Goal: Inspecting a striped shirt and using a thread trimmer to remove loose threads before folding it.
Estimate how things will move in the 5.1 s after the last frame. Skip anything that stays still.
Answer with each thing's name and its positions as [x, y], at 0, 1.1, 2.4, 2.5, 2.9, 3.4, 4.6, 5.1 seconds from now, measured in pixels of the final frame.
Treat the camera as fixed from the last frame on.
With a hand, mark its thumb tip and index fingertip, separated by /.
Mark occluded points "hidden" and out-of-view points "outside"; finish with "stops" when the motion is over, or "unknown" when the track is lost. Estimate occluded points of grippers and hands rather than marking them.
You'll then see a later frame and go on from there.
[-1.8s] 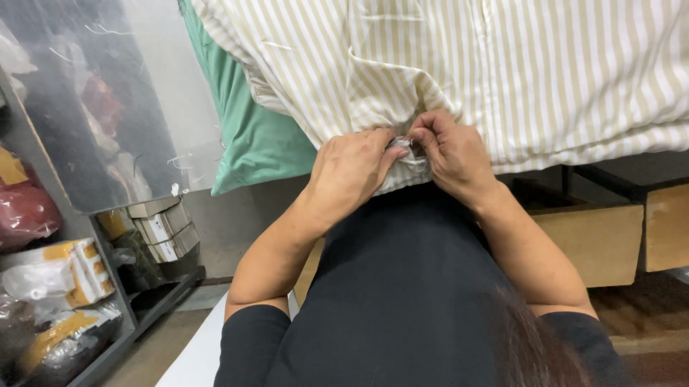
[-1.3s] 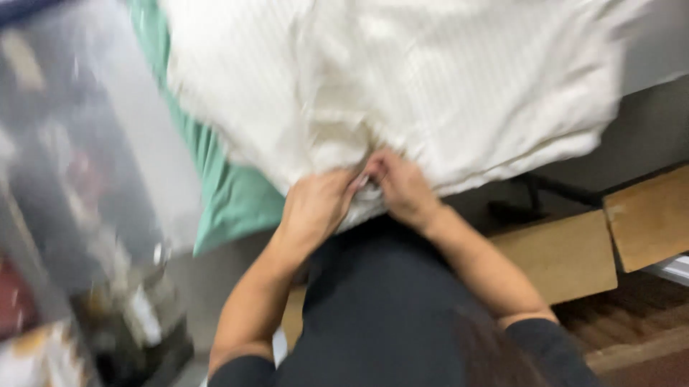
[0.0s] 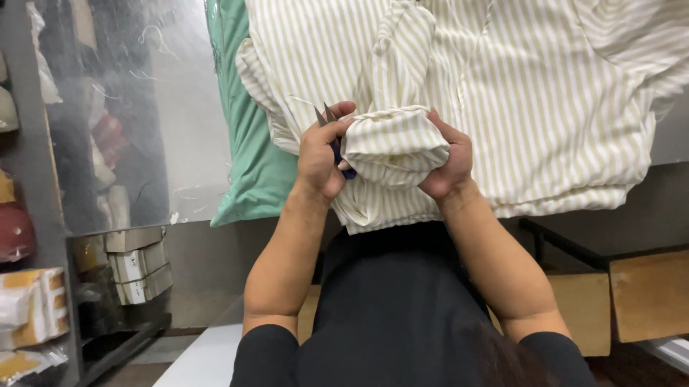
blue-handled thread snips: [335, 140] hidden [356, 183] [355, 182] [361, 181] [369, 179] [346, 157] [400, 120]
beige striped shirt: [463, 86] [448, 119] [448, 125] [448, 126] [449, 129] [453, 122] [455, 106] [455, 115]
left hand: [351, 121]/[352, 108] [372, 178]/[386, 162] [370, 197]/[369, 173] [369, 194]/[367, 171] [369, 185]/[367, 174] [370, 184]/[367, 181] [350, 167]/[345, 161] [419, 128]/[416, 106]
right hand: [427, 116]/[393, 113] [386, 172]/[379, 159] [384, 175]/[388, 174] [384, 173]/[387, 174] [383, 168]/[388, 169] [387, 165]/[392, 167] [439, 105]/[434, 111] [469, 104]/[460, 110]

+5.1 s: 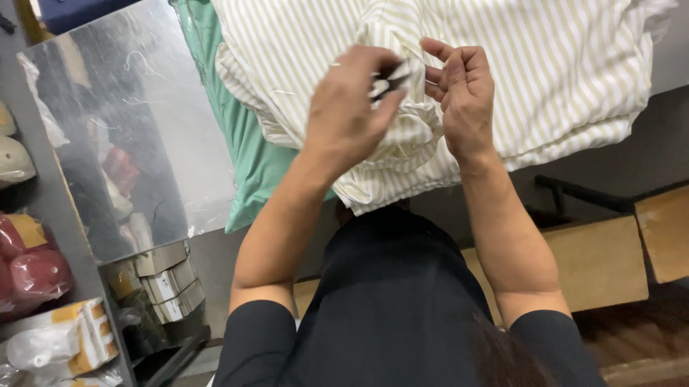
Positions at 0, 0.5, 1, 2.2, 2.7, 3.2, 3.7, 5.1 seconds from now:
blue-handled thread snips: [385, 84] [409, 74] [348, 127] [382, 168] [199, 86] [282, 91] outside outside
beige striped shirt: [441, 70] [453, 63] [440, 73] [435, 94] [424, 89] [421, 77] [421, 77] [415, 69]
left hand: [406, 89]/[399, 67] [414, 78]/[410, 70] [390, 158]/[362, 111] [361, 152]/[372, 139] [215, 92]/[180, 53] [294, 97]/[279, 71] outside outside
right hand: [453, 55]/[445, 63] [441, 63]/[438, 75] [451, 203]/[463, 183] [443, 159]/[438, 158] [340, 139]/[315, 109] [344, 188]/[340, 156] outside outside/[667, 2]

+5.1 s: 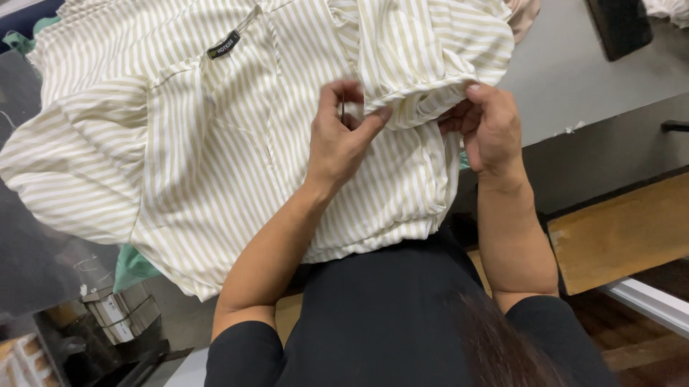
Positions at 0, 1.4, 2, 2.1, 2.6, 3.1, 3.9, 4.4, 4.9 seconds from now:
blue-handled thread snips: [344, 112] [397, 122] [274, 203] [224, 224] [156, 180] [99, 143] [89, 67] hidden hidden
beige striped shirt: [274, 134] [265, 137] [284, 142] [284, 142] [284, 142] [294, 151] [318, 142] [304, 140] [303, 147]
left hand: [388, 112]/[359, 90] [430, 128]/[423, 117] [299, 185]/[294, 178] [241, 202]/[233, 195] [156, 245]/[132, 283] [105, 147]/[85, 133] [109, 70]/[95, 76] [85, 67]/[82, 67] [55, 87]/[62, 70]
right hand: [472, 89]/[457, 105] [447, 141]/[447, 142] [518, 201]/[536, 177] [512, 189]/[518, 177] [438, 238]/[433, 206] [437, 62]/[438, 64] outside outside [403, 34]/[405, 48]

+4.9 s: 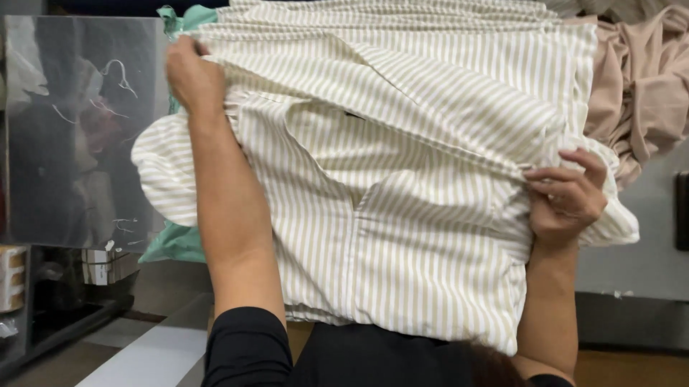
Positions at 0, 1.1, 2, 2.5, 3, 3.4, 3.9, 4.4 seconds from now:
blue-handled thread snips: hidden [152, 101] [227, 102] [220, 98] [221, 92] [204, 92] [240, 124] [241, 120]
beige striped shirt: [371, 199] [388, 196] [385, 187] [373, 186] stops
left hand: [191, 67]/[204, 56] [122, 64]/[131, 73] [242, 68]/[254, 76] [235, 75]/[252, 83] [239, 84]/[250, 91] [216, 79]/[204, 67] [234, 128]/[262, 149] [240, 115]/[257, 140]
right hand: [537, 174]/[535, 188] [496, 161]/[511, 151] [248, 86]/[245, 79] [261, 83]/[263, 87] [268, 80]/[267, 84] [273, 85]/[273, 90] [263, 103]/[264, 104] [253, 115]/[253, 120]

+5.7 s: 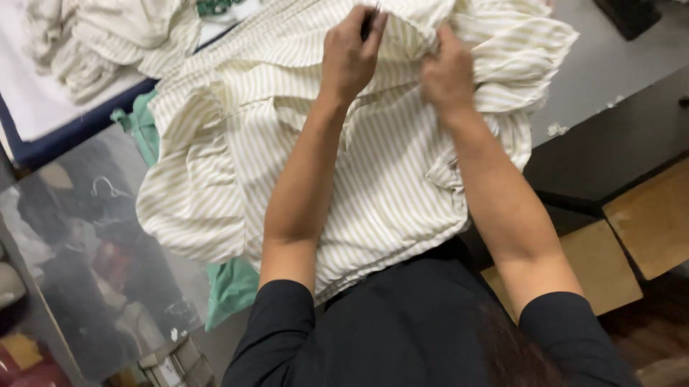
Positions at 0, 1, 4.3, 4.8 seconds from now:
blue-handled thread snips: [369, 22] hidden hidden outside
beige striped shirt: [361, 145] hidden hidden outside
right hand: [427, 58]/[426, 42] [478, 131]/[500, 86] unknown

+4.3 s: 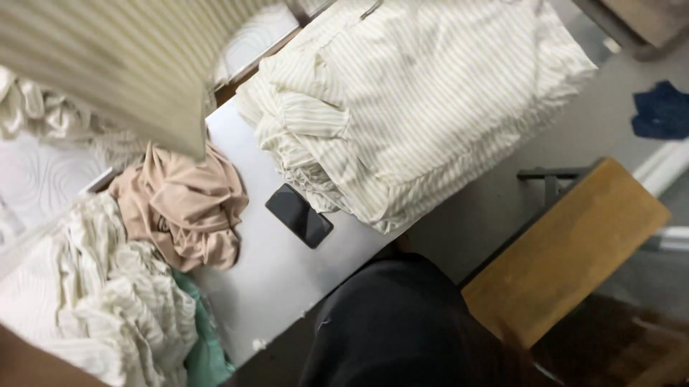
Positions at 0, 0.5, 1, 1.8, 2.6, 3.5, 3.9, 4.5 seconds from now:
blue-handled thread snips: hidden [357, 187] [326, 139] [269, 193] hidden outside outside hidden
beige striped shirt: hidden [415, 90] [417, 108] [417, 108] [417, 108] hidden hidden hidden
beige striped shirt: [65, 301] [65, 301] [65, 301] [65, 301] [65, 301] hidden hidden outside

